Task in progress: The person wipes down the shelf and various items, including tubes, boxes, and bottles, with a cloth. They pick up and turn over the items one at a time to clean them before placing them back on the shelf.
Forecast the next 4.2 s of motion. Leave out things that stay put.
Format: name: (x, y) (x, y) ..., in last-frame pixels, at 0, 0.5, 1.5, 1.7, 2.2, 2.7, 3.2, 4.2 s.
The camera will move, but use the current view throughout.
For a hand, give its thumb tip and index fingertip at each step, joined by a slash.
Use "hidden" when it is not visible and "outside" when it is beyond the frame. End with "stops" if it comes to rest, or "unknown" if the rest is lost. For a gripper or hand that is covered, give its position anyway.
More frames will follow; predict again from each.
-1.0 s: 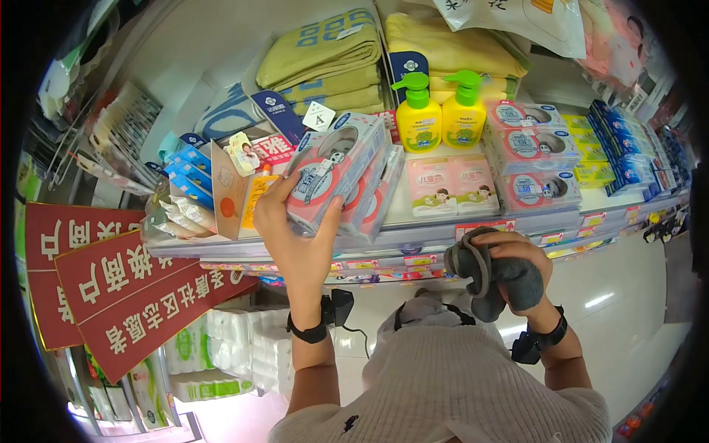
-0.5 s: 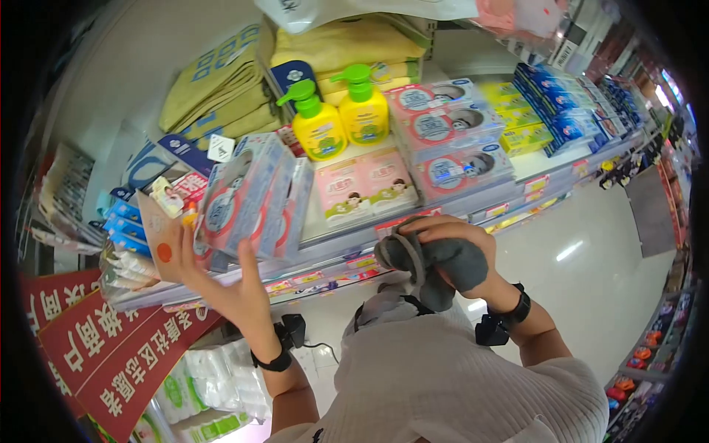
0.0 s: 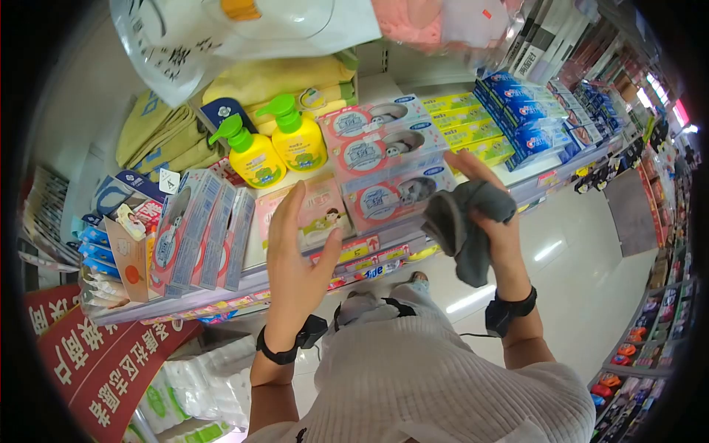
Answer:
dark gray cloth: (468, 225) (475, 187) (419, 204) (341, 285) (343, 246) (395, 278) (384, 296) (478, 230)
pink panda toothbrush box: (388, 152) (392, 154) (350, 248) (314, 249) (290, 275) (324, 267) (320, 260) (279, 221)
left hand: (330, 232)/(306, 189) (369, 198)/(334, 163) (364, 286)/(308, 251) (323, 295)/(273, 266) (309, 318)/(242, 291) (326, 317)/(264, 285) (321, 301)/(255, 284) (297, 260)/(242, 237)
right hand: (476, 212)/(462, 157) (478, 172)/(456, 145) (415, 225)/(412, 177) (342, 316)/(317, 295) (342, 255)/(331, 221) (430, 221)/(389, 186) (383, 266)/(370, 235) (506, 201)/(482, 181)

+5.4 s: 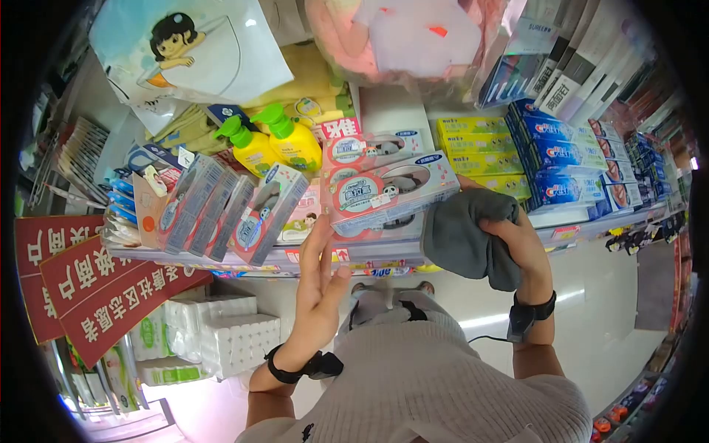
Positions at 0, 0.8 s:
dark gray cloth: (471, 236) (494, 210)
pink panda toothbrush box: (391, 194) (382, 213)
left hand: (348, 266)/(325, 214) (363, 257)/(330, 205)
right hand: (484, 221)/(463, 183) (493, 210)/(511, 175)

